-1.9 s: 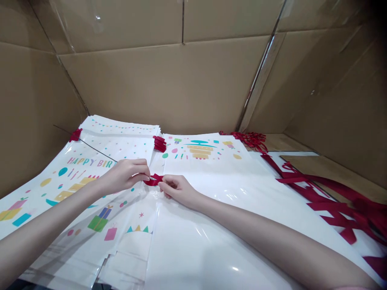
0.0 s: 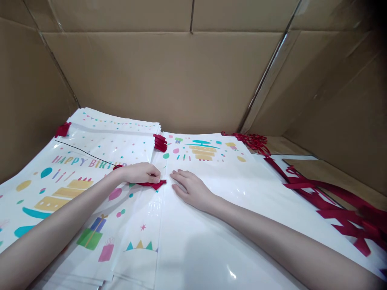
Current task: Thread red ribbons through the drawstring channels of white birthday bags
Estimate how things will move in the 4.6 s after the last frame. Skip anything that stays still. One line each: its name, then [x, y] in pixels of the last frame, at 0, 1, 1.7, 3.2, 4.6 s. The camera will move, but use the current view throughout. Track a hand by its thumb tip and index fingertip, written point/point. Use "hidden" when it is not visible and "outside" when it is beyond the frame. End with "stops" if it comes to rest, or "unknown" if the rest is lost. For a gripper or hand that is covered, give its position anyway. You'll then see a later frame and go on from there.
thin black threading wire: [106, 162] [104, 174] [102, 175] [99, 175] [98, 177]
right hand: [174, 185]/[169, 179] [172, 185]/[168, 188] [172, 185]/[171, 189] [169, 184]/[173, 187] [176, 181]/[175, 185]

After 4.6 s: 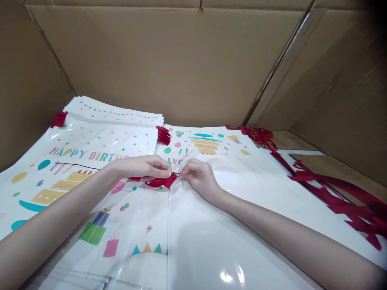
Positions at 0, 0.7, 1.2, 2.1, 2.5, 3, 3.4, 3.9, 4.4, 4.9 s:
thin black threading wire: [99, 169] [95, 170] [98, 170] [98, 169] [92, 170] [95, 172] [96, 172] [98, 170] [94, 161] [87, 158]
right hand: [182, 175]/[182, 179] [183, 173]/[181, 176] [187, 174]/[182, 179] [183, 174]/[183, 179] [180, 171]/[183, 172] [180, 172]/[180, 170] [181, 173]/[183, 177] [181, 174]/[183, 178] stops

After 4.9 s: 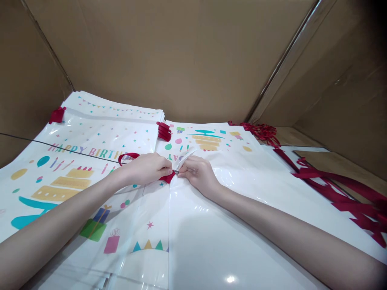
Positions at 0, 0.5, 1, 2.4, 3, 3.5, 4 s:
thin black threading wire: [85, 155] [82, 154] [83, 156] [89, 154] [122, 152] [124, 164] [124, 166]
red ribbon: [166, 178] [163, 180] [162, 180] [166, 176] [167, 175] [141, 173] [140, 174]
left hand: [172, 171]/[159, 176] [169, 172]/[157, 177] [169, 173]/[158, 177] [170, 171]/[170, 171] [171, 170]/[170, 171] [116, 160]/[117, 156] [112, 164]/[113, 163]
right hand: [179, 174]/[181, 176] [179, 175]/[179, 177] [178, 175]/[179, 177] [176, 175]/[175, 173] [177, 176]/[172, 179] [177, 179]/[169, 180] [178, 178]/[168, 178]

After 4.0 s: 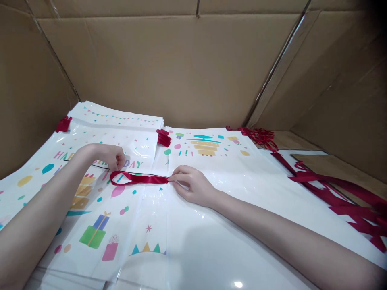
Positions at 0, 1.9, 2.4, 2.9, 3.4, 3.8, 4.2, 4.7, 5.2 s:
thin black threading wire: [126, 172] [141, 167] [139, 166] [131, 166] [135, 170] [142, 172] [149, 174] hidden hidden
red ribbon: [140, 179] [152, 175] [152, 175] [152, 175] [158, 175] [161, 176] [163, 176] [170, 176] [170, 176]
left hand: [114, 170]/[115, 169] [125, 168]/[117, 166] [128, 167]/[118, 165] [132, 165]/[124, 166] [144, 159]/[147, 157] [149, 159]/[156, 150] [157, 157]/[168, 149] [174, 149]/[178, 146] [175, 155]/[176, 147]
right hand: [176, 182]/[167, 182] [176, 182]/[168, 176] [176, 182]/[168, 175] [176, 182]/[168, 175] [176, 182]/[168, 175] [176, 182]/[168, 174] [176, 182]/[168, 173] [176, 183]/[169, 175] [177, 182]/[168, 172]

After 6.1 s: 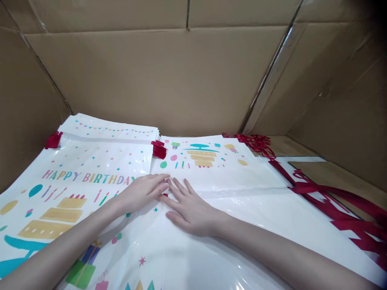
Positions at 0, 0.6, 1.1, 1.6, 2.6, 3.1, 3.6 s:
thin black threading wire: hidden hidden hidden [308, 209] [292, 196] [293, 201] [297, 207]
red ribbon: [165, 195] [165, 195] [165, 195] [165, 195] [283, 195] [287, 198] [291, 203]
white birthday bag: [232, 248] [232, 248] [231, 252] [212, 255] [210, 257] [209, 261] [207, 261]
left hand: [166, 184]/[173, 178] [170, 208]/[175, 179] [166, 211]/[170, 185] [183, 207]/[182, 178] [180, 205]/[181, 186] [180, 207]/[184, 193] [180, 207]/[184, 192]
right hand: [167, 215]/[157, 194] [171, 219]/[166, 187] [189, 235]/[181, 191] [199, 194]/[198, 171] [281, 186]/[277, 184] [274, 193]/[280, 193] [279, 201]/[283, 197]

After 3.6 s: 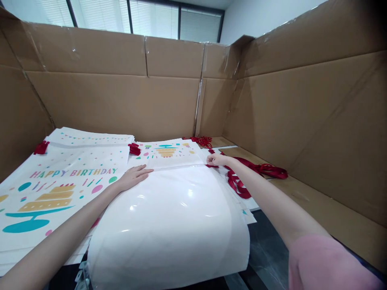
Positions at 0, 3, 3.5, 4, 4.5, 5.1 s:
thin black threading wire: [209, 164] [276, 134] [237, 133] [173, 156] [175, 160] [175, 160]
right hand: [207, 167]/[209, 165] [342, 103]/[354, 108] [249, 127]/[251, 125] [205, 150]/[207, 150] [178, 173]/[177, 166] [180, 172]/[178, 165]

